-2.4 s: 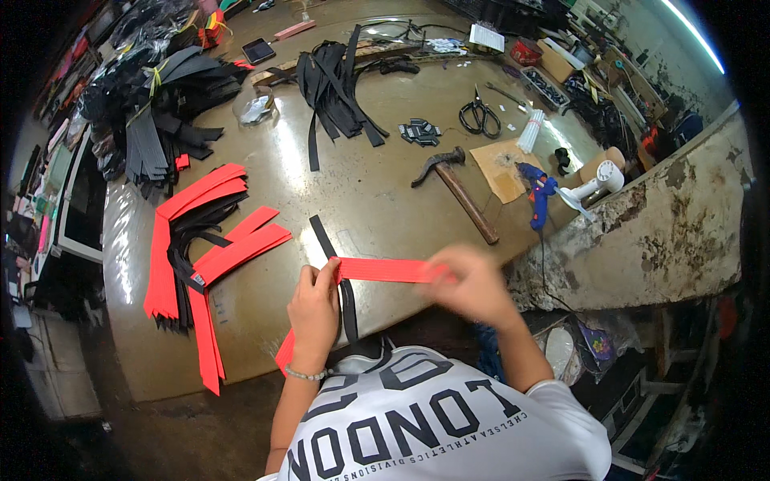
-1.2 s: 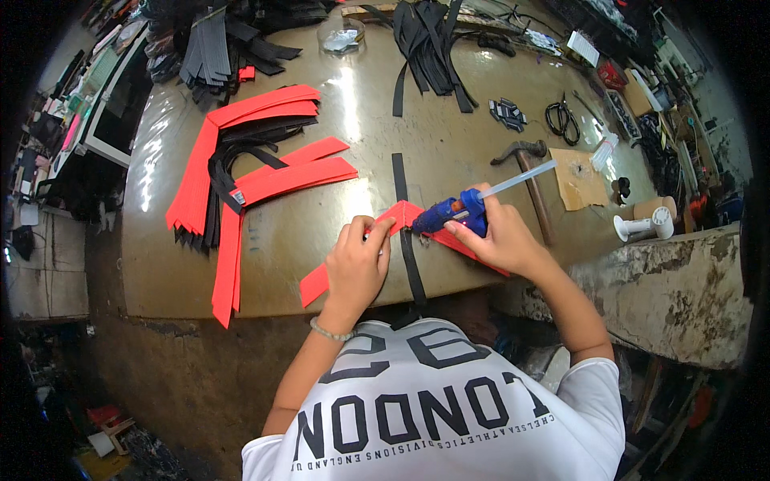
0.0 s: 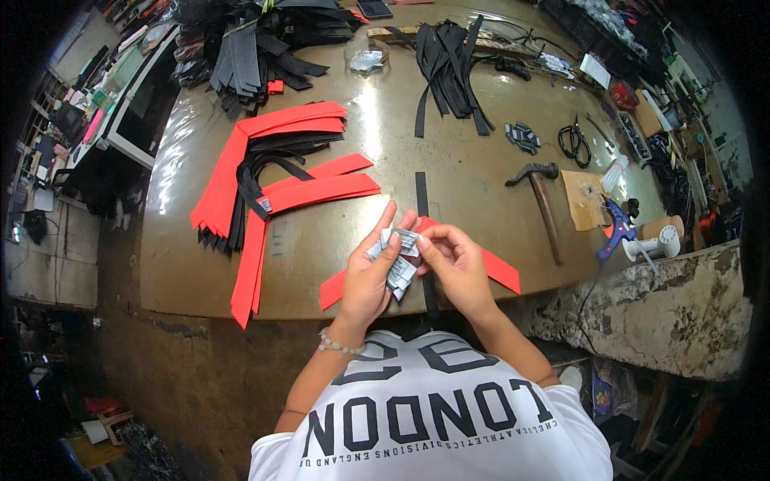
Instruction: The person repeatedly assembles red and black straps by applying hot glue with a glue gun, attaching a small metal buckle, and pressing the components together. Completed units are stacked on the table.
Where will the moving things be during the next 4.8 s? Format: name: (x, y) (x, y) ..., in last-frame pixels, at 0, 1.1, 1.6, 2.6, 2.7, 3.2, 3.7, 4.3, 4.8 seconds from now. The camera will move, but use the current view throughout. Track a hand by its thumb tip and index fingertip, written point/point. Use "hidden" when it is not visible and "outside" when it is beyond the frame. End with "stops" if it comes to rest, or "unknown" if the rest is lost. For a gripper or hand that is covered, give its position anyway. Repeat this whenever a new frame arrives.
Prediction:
black webbing strap: (422, 202) (422, 202) (422, 202) (422, 202) (422, 202) (422, 202) (422, 202) (422, 202) (433, 263)
bunch of white printed labels: (396, 265) (398, 263) (395, 271) (346, 250) (396, 265) (390, 265) (388, 262) (394, 243) (400, 245)
small white printed label: hidden hidden hidden (495, 226) (477, 250) (437, 250) (426, 249) (413, 232) (420, 229)
left hand: (396, 234)/(390, 204) (402, 248)/(407, 211) (379, 230)/(389, 209) (358, 232)/(362, 213) (424, 258)/(426, 240) (422, 255)/(420, 251) (419, 253)/(415, 249) (410, 237)/(399, 229) (414, 237)/(408, 232)
right hand: (418, 243)/(415, 243) (408, 281)/(408, 265) (409, 284)/(410, 276) (509, 241)/(510, 233) (468, 247)/(469, 237) (445, 254)/(437, 239) (434, 250)/(432, 247) (422, 230)/(431, 230) (436, 252)/(428, 235)

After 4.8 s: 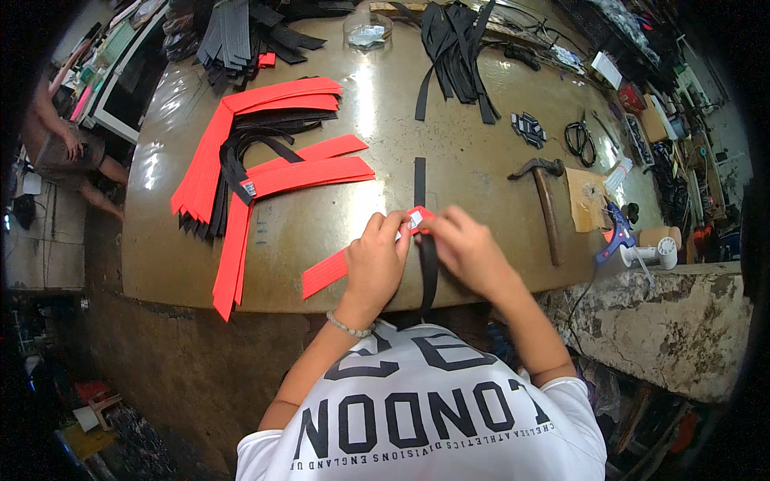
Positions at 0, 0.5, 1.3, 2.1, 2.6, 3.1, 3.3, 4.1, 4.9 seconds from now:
wooden-handled claw hammer: (546, 207) (546, 207) (546, 205) (522, 215) (550, 213) (546, 221) stops
red V-shaped strap: (419, 218) (419, 219) (414, 217) (434, 211) (235, 188) stops
black webbing strap: (428, 259) (437, 220) (425, 175) (438, 170) (213, 156) stops
black webbing strap: hidden hidden hidden hidden (428, 82) (430, 77) (445, 132) (398, 185) (403, 196)
bunch of white printed labels: (393, 235) (398, 238) (386, 234) (406, 221) (203, 221) (333, 202) (389, 196) (390, 299) hidden
left hand: (408, 227)/(402, 221) (407, 228)/(404, 222) (401, 228)/(396, 204) (404, 218)/(400, 210) (212, 191)/(207, 185) (417, 125)/(404, 123) (419, 193)/(410, 194) (407, 300)/(397, 291) (412, 310)/(407, 289)
right hand: (431, 245)/(424, 227) (419, 204)/(417, 195) (540, 206)/(553, 209) (524, 222)/(525, 231) (549, 221)/(557, 230) (544, 218)/(559, 209) (464, 212)/(438, 212) (392, 110)/(402, 99) (610, 229)/(623, 243)

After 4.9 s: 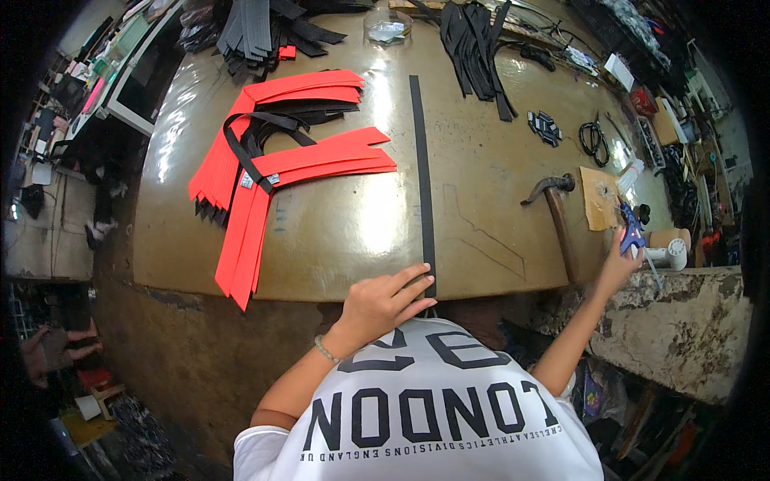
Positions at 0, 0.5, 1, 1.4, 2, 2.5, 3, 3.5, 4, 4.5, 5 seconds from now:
blue hot glue gun: (630, 230) (540, 187) (477, 194) (483, 181) (619, 218) (628, 218) (628, 218) (628, 218) (623, 217) (541, 164) (473, 172)
red V-shaped strap: (248, 91) (248, 91) (248, 91) (248, 91) (248, 97) (469, 46) (425, 200) stops
bunch of white printed labels: hidden hidden hidden hidden hidden (369, 100) (389, 209) (395, 212) (399, 215) (402, 219) (404, 219)
left hand: (429, 302)/(424, 281) (431, 302)/(426, 286) (430, 302)/(425, 286) (430, 301)/(426, 282) (259, 104)/(239, 100) (408, 102)/(404, 37) (411, 205)/(401, 199) (410, 207)/(401, 199) (407, 216)/(415, 203) (413, 210)/(411, 198) (415, 210)/(412, 200)
right hand: (622, 229)/(634, 244) (553, 203)/(562, 182) (479, 205)/(488, 175) (500, 195)/(503, 173) (617, 245)/(612, 263) (584, 172)/(598, 120) (437, 204)/(438, 193) (435, 208)/(436, 196) (599, 220)/(617, 225) (539, 182)/(551, 154) (471, 196)/(485, 161)

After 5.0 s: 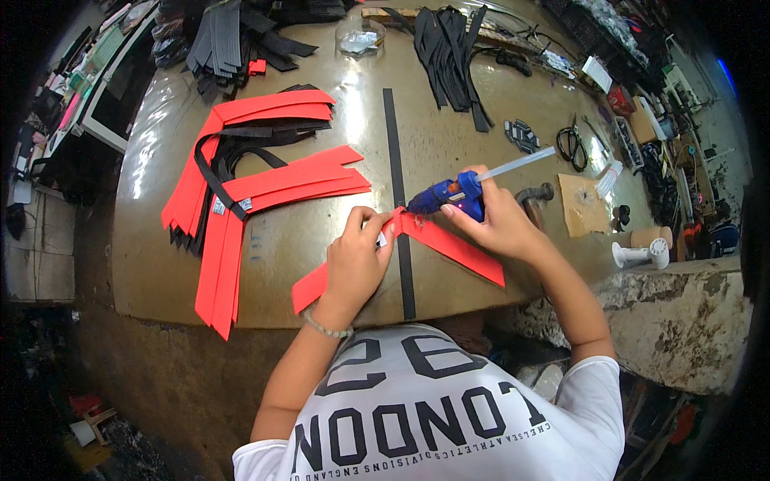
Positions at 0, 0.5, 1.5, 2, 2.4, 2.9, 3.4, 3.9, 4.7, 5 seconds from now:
blue hot glue gun: (451, 195) (522, 202) (604, 230) stops
red V-shaped strap: (401, 219) (399, 219) (399, 224) (399, 224) (405, 225) (405, 225) (402, 227) (404, 240) stops
black webbing strap: (398, 196) (398, 196) (398, 196) (398, 196) (398, 196) (398, 196) (398, 196) (398, 196) (405, 220) (404, 224)
bunch of white printed labels: (381, 239) (379, 237) (373, 241) (369, 240) (376, 260) (372, 268) (341, 257) (359, 249) (380, 258) (380, 260)
small black and white tag: hidden hidden hidden (526, 136) (418, 237) (407, 248) (383, 253) (392, 243) (400, 245) (400, 248)
left hand: (392, 229)/(388, 219) (389, 228)/(388, 217) (387, 233)/(387, 224) (384, 232)/(384, 223) (409, 250)/(402, 237) (401, 262)/(395, 257) (368, 250)/(360, 248) (383, 245)/(371, 246) (396, 249)/(390, 243) (396, 249)/(393, 240)
right hand: (448, 214)/(462, 176) (525, 221)/(535, 201) (513, 134)/(518, 139) (519, 135)/(524, 140) (419, 249)/(414, 236) (414, 254)/(408, 246) (425, 239)/(426, 231) (428, 254)/(429, 247) (424, 327)/(409, 311) (427, 290)/(411, 277)

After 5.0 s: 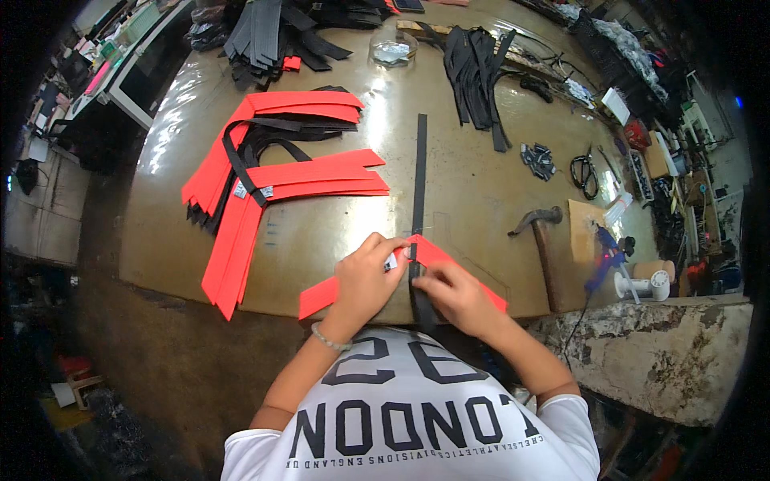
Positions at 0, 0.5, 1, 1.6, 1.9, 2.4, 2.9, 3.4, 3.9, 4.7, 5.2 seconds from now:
wooden-handled claw hammer: (546, 255) (546, 255) (546, 255) (546, 255) (547, 242) (438, 261) (542, 225) (544, 237) stops
red V-shaped strap: (416, 247) (414, 250) (414, 249) (413, 249) (419, 244) (417, 241) (431, 228) (429, 251) (418, 242) stops
black webbing strap: (417, 228) (414, 217) (416, 214) (418, 204) (424, 198) (424, 196) (449, 182) (470, 210) (426, 262) (427, 277) (423, 283)
bunch of white printed labels: (390, 262) (392, 262) (395, 261) (382, 270) (387, 265) (387, 263) (386, 257) (386, 251) (385, 246) hidden hidden
right hand: (430, 297)/(417, 282) (420, 236)/(422, 232) (419, 234)/(422, 229) (441, 276)/(431, 249) (540, 237)/(548, 240) (443, 271)/(454, 272) (520, 228)/(517, 218) (424, 256)/(423, 259) (428, 251)/(411, 223) (420, 323)/(412, 308) (599, 254)/(607, 254)

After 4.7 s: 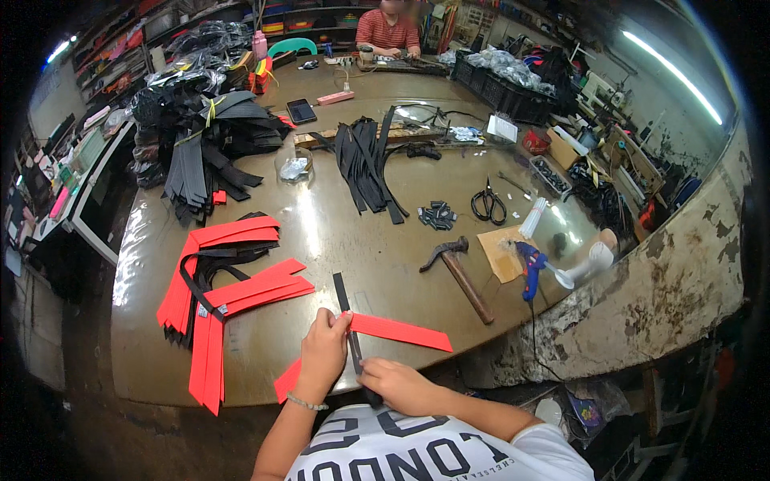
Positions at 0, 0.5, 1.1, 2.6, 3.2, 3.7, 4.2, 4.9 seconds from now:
blue hot glue gun: (532, 265) (536, 264) (378, 281) (527, 265) stops
bunch of white printed labels: hidden hidden (325, 333) (331, 349) (323, 356) (337, 361) (327, 358) (337, 359)
small white printed label: hidden hidden hidden (335, 324) (363, 346) (371, 360) (368, 354) (367, 353)
left hand: (343, 331)/(349, 317) (339, 339)/(338, 326) (339, 330)/(339, 319) (319, 319)/(317, 296) (348, 349)/(353, 345) (367, 360)/(366, 350) (358, 357)/(357, 345) (362, 354)/(361, 351)
right hand: (379, 386)/(367, 376) (529, 264)/(538, 260) (379, 293)/(389, 273) (340, 329)/(335, 326) (378, 341)/(367, 337) (371, 355)/(362, 350) (377, 354)/(371, 359) (373, 354)/(370, 354)

